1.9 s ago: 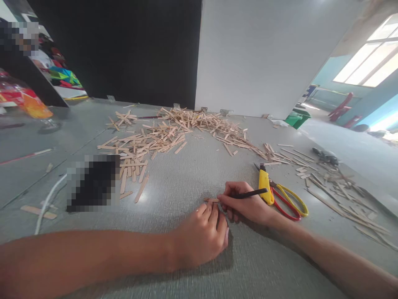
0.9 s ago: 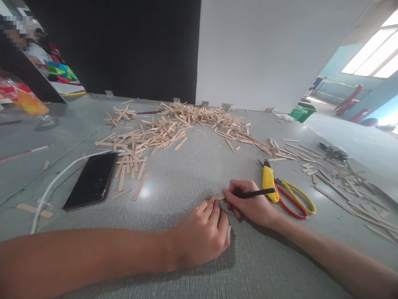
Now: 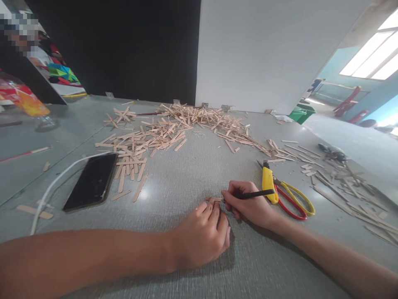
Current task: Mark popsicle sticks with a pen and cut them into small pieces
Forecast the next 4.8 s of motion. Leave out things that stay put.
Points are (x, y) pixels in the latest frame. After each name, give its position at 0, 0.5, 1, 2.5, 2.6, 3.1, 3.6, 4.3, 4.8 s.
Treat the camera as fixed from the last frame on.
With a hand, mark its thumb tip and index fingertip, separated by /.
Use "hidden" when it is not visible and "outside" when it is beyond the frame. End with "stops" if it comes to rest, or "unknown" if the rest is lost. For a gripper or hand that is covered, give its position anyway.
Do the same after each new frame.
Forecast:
black pen: (252, 194) (252, 195) (252, 194) (253, 196) (253, 195) (266, 189) (253, 220) (259, 209) (243, 221)
wooden popsicle stick: (218, 199) (218, 200) (218, 199) (218, 201) (218, 200) (224, 204) (220, 205) (222, 206) (215, 201)
left hand: (229, 228)/(224, 213) (229, 229)/(223, 214) (229, 229)/(223, 214) (229, 230)/(222, 216) (229, 231)/(222, 216) (230, 234)/(228, 216) (240, 277)/(236, 256) (230, 230)/(223, 219) (229, 234)/(224, 224)
right hand: (219, 194)/(231, 204) (219, 194)/(231, 204) (219, 194)/(232, 204) (219, 194)/(231, 203) (219, 195)/(231, 203) (235, 174)/(240, 188) (230, 200)/(227, 205) (233, 192)/(229, 199) (225, 201)/(222, 206)

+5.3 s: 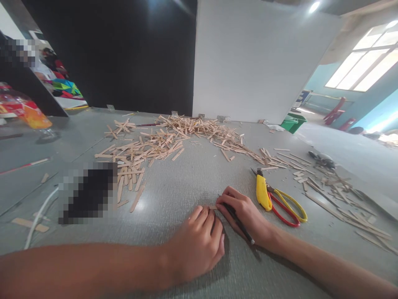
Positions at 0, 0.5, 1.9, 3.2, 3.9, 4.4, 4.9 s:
black pen: (239, 223) (249, 203) (247, 203) (246, 203) (256, 190) (247, 204) (246, 202)
left hand: (224, 236)/(220, 220) (225, 241)/(224, 226) (224, 239)/(221, 228) stops
right hand: (220, 204)/(217, 211) (221, 198)/(226, 204) (218, 204)/(227, 211) (216, 204)/(229, 210) (229, 182)/(236, 193) (215, 202)/(227, 211) (215, 202)/(228, 211)

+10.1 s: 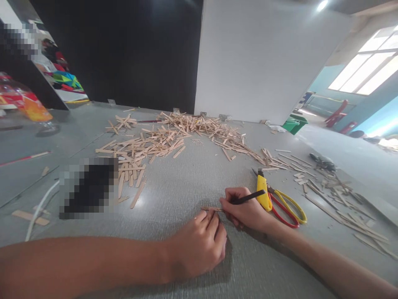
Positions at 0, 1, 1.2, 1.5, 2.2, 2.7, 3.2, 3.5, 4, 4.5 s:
left hand: (226, 240)/(221, 226) (226, 243)/(219, 236) stops

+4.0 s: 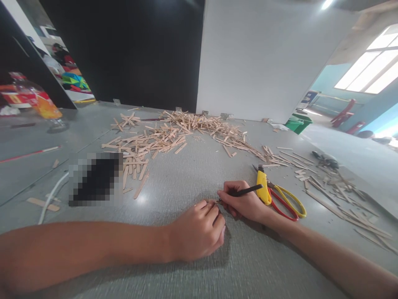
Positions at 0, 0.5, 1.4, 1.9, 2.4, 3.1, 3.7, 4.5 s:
right hand: (216, 193)/(227, 202) (216, 191)/(226, 202) (216, 192)/(228, 201) (218, 193)/(230, 201) (221, 193)/(231, 202) stops

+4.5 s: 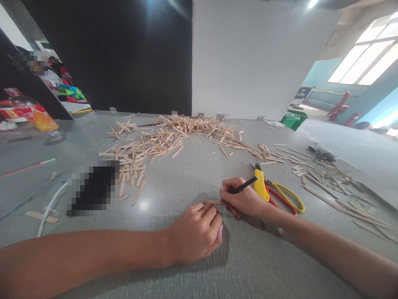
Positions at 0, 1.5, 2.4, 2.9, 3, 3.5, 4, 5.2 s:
wooden popsicle stick: (214, 202) (214, 202) (214, 202) (215, 201) (215, 201) (216, 202) (222, 212) (222, 198)
left hand: (221, 227)/(217, 225) (221, 226)/(216, 226) (221, 227)/(216, 224) (221, 226)/(216, 225) (220, 226)/(216, 224) (222, 229)/(218, 223) (212, 216)/(219, 210) (214, 205)/(219, 193)
right hand: (219, 196)/(229, 201) (220, 195)/(229, 200) (221, 195)/(230, 200) (219, 194)/(229, 200) (219, 195)/(230, 200) (221, 188)/(230, 195) (220, 185)/(229, 193) (218, 183)/(229, 191)

